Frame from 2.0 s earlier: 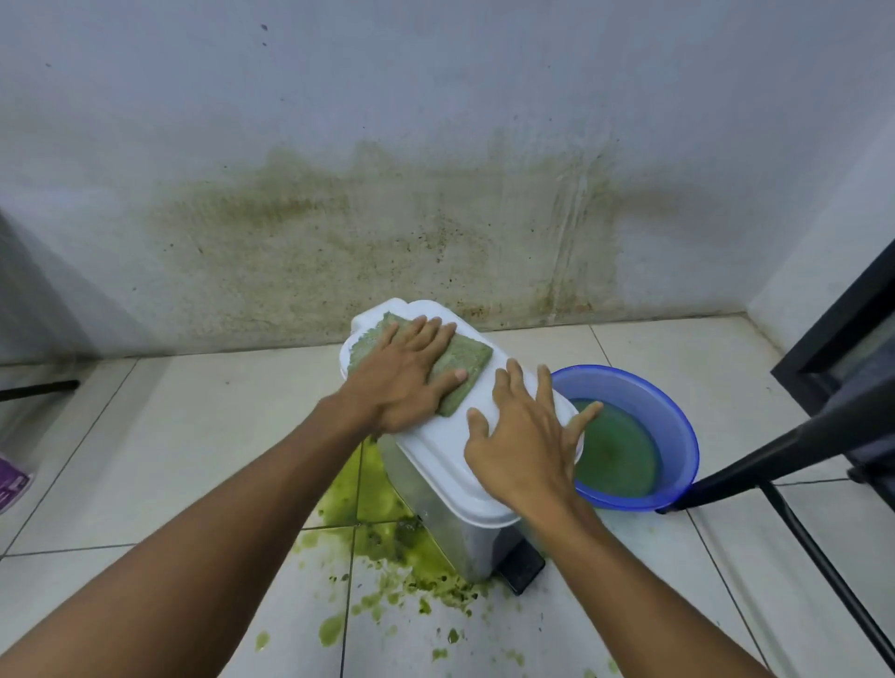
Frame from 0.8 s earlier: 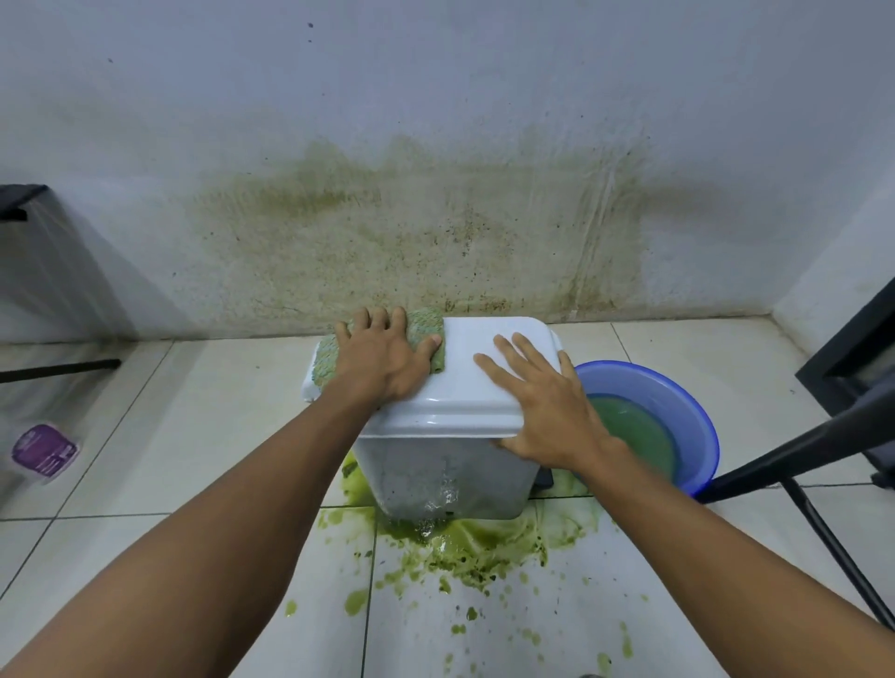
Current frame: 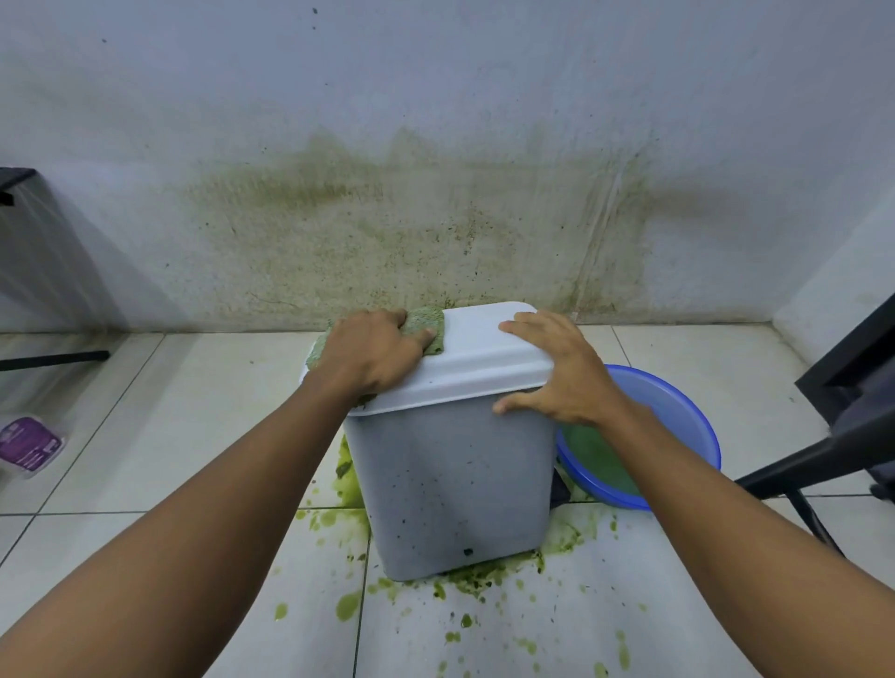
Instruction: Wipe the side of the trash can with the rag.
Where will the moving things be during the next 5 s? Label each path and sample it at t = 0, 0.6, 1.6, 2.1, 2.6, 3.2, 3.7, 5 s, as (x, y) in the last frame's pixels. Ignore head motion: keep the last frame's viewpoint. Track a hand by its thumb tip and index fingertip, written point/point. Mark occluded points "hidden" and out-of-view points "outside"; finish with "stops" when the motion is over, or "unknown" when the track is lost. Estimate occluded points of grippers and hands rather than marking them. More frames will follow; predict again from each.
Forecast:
gray pedal trash can with white lid: (445, 445) (452, 436) (451, 431) stops
green rag: (385, 340) (424, 313) (406, 374) (436, 445) (451, 438) (426, 498) (454, 522) (400, 469)
left hand: (427, 326)/(403, 323) (435, 310)/(415, 332) (425, 401)/(419, 356) (469, 473)/(478, 427) (484, 463)/(492, 418) (448, 531)/(475, 494) (461, 553)/(502, 514) (427, 463)/(395, 429)
right hand: (493, 402)/(503, 324) (485, 379)/(505, 318) (490, 314)/(499, 308) (488, 309)/(497, 306) (482, 321)/(494, 306) (480, 325)/(496, 304) stops

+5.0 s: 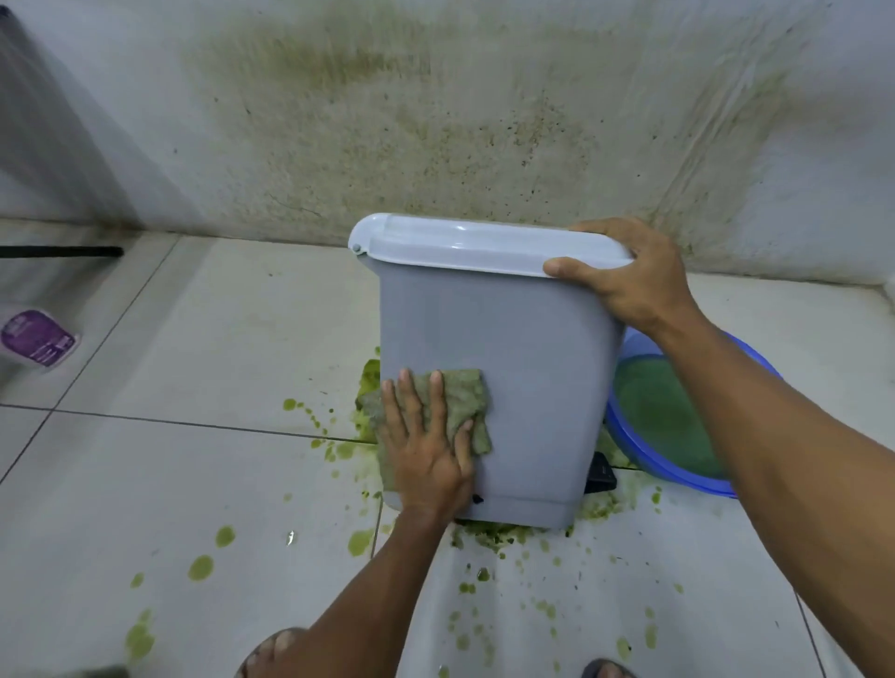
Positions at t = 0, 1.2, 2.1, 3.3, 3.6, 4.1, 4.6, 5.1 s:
green rag: (427, 417) (393, 467) (433, 343) (399, 408) (410, 361) (398, 346) (377, 403) (345, 303)
left hand: (459, 413)/(425, 370) (397, 463)/(380, 490) (481, 341)/(438, 294) (405, 422)/(395, 371) (441, 359)/(391, 325) (410, 311)/(368, 304) (361, 396)/(375, 400) (300, 281)/(342, 275)
right hand: (548, 256)/(568, 232) (549, 266)/(572, 232) (550, 261)/(570, 229) (549, 261)/(572, 231) (550, 265)/(572, 233) (551, 263)/(572, 230) (550, 266)/(571, 231) (555, 277)/(576, 238)

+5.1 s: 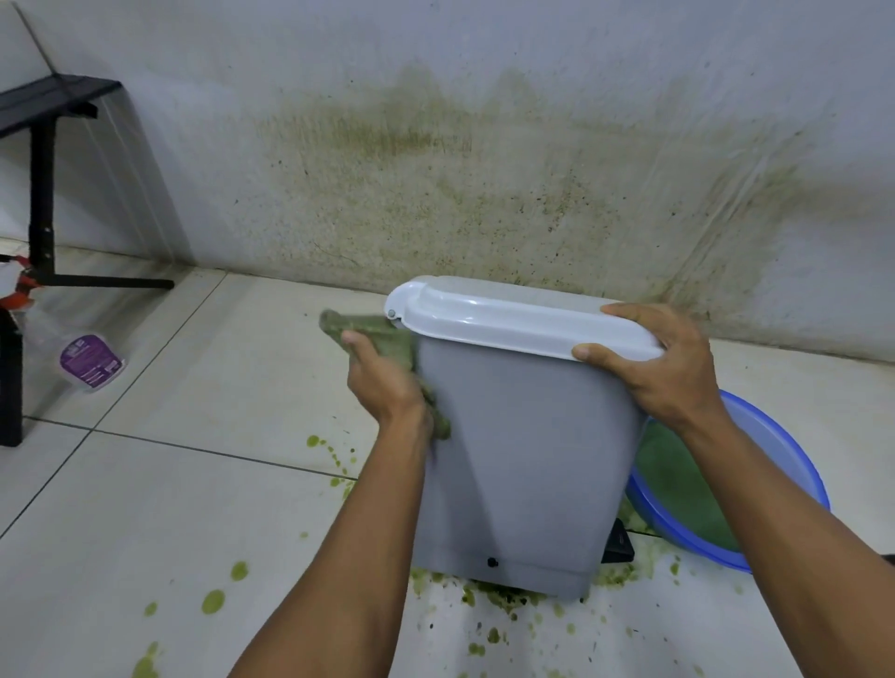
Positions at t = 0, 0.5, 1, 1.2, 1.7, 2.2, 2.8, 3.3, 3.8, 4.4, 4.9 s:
gray pedal trash can with white lid: (520, 442) (524, 461) (520, 494) (523, 498) (545, 484) (528, 459) (531, 455) (542, 453) (540, 447) (543, 398) (534, 393)
green rag: (385, 352) (465, 320) (437, 345) (436, 349) (457, 434) (450, 377) (457, 397) (496, 410) (494, 309) (495, 332) (518, 362)
left hand: (348, 331)/(383, 326) (546, 307)/(525, 310) (491, 349)/(475, 308) (487, 353)/(475, 313) (533, 454)/(515, 378) (503, 371)/(473, 328) (511, 386)/(481, 351) (527, 414)/(520, 354) (500, 267)/(513, 283) (521, 343)/(483, 286) (554, 400)/(548, 336)
right hand: (582, 344)/(602, 309) (589, 387)/(611, 342) (589, 478)/(611, 383) (539, 485)/(572, 378) (595, 497)/(590, 393) (505, 506)/(535, 384) (478, 546)/(536, 400) (516, 537)/(559, 402) (555, 392)/(572, 285) (585, 249)/(579, 236) (564, 249)/(578, 235)

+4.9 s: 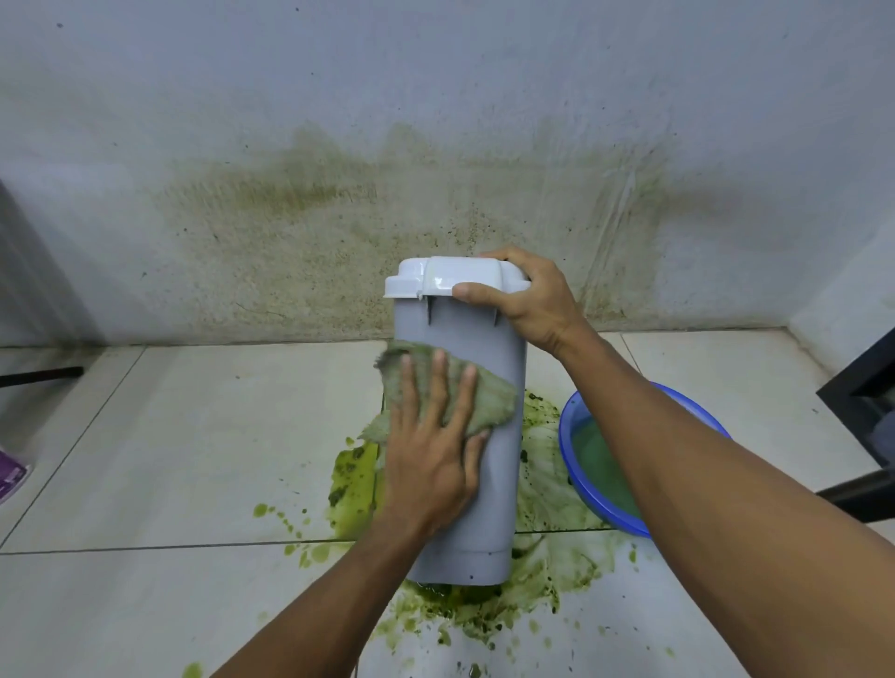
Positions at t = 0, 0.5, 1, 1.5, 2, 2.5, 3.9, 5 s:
gray pedal trash can with white lid: (459, 422) (461, 409) (458, 407) (457, 406) (451, 411) (454, 400) (456, 407) (449, 403)
green rag: (442, 394) (451, 397) (447, 414) (449, 488) (439, 511) (441, 470) (402, 476) (435, 394)
left hand: (482, 424)/(465, 365) (487, 432)/(482, 375) (472, 456)/(474, 396) (482, 544)/(513, 498) (471, 566)/(505, 517) (490, 516)/(499, 460) (386, 412)/(425, 425) (476, 412)/(423, 348)
right hand: (458, 286)/(474, 268) (470, 266)/(485, 262) (466, 267)/(482, 262) (466, 271)/(480, 264) (462, 269)/(481, 266) (467, 270)/(487, 272) (467, 272)/(484, 271) (453, 269)/(472, 266)

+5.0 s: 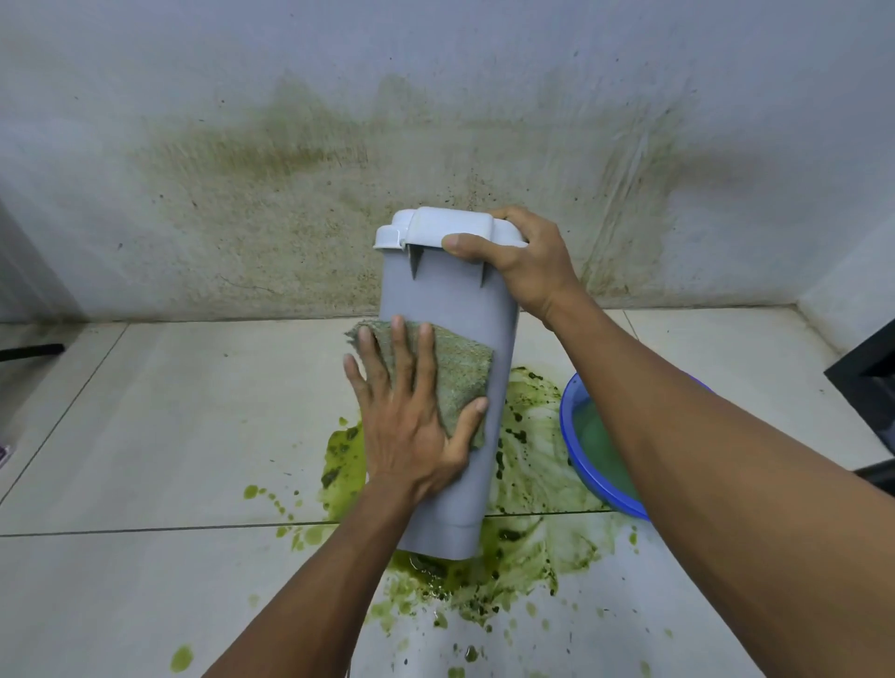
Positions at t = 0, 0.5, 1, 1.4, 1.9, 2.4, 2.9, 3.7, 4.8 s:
gray pedal trash can with white lid: (445, 384) (445, 381) (446, 380) (441, 380) (437, 426) (410, 417) (416, 425) (418, 414) (443, 422)
green rag: (431, 375) (447, 384) (452, 388) (426, 451) (329, 326) (375, 330) (384, 408) (320, 350) (398, 380)
left hand: (475, 394)/(417, 325) (506, 411)/(487, 338) (527, 427)/(524, 386) (457, 485)/(474, 431) (318, 307)/(352, 289) (420, 312)/(411, 300) (489, 432)/(454, 345) (378, 354)/(371, 304) (467, 422)/(499, 349)
right hand: (450, 236)/(472, 234) (457, 236)/(479, 239) (455, 239)/(482, 241) (455, 246)/(483, 241) (441, 352)/(456, 284) (399, 515)/(424, 388) (468, 302)/(453, 282) (468, 356)/(477, 306) (481, 419)/(471, 339)

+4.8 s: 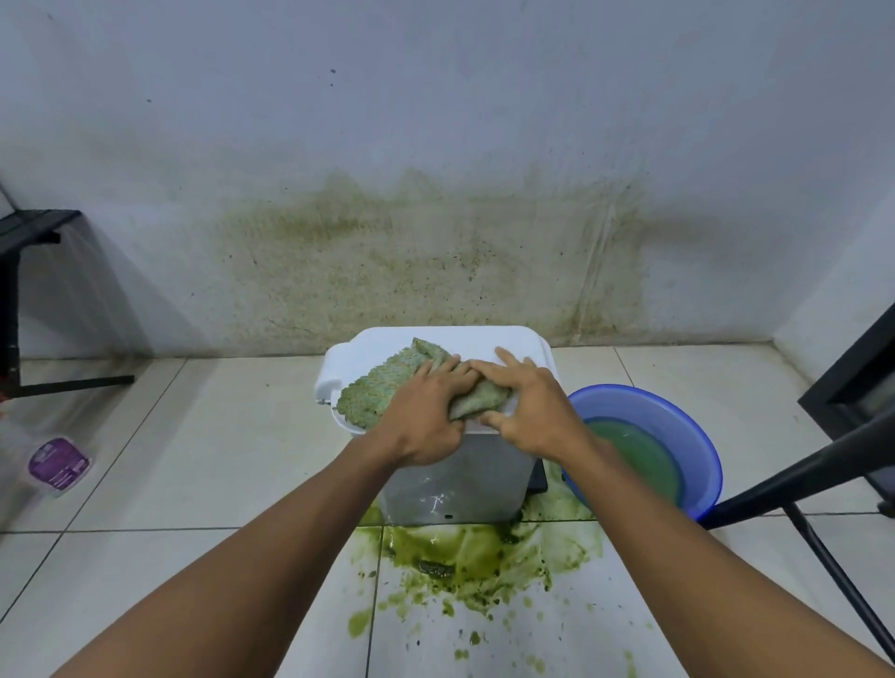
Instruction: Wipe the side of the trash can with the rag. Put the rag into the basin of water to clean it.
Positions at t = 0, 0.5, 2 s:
green rag: (415, 387) (514, 361) (631, 518)
left hand: (465, 416)/(488, 365) (456, 372)/(477, 348) (585, 487)/(606, 493)
right hand: (476, 416)/(469, 359) (556, 350)/(548, 339) (676, 500)/(675, 496)

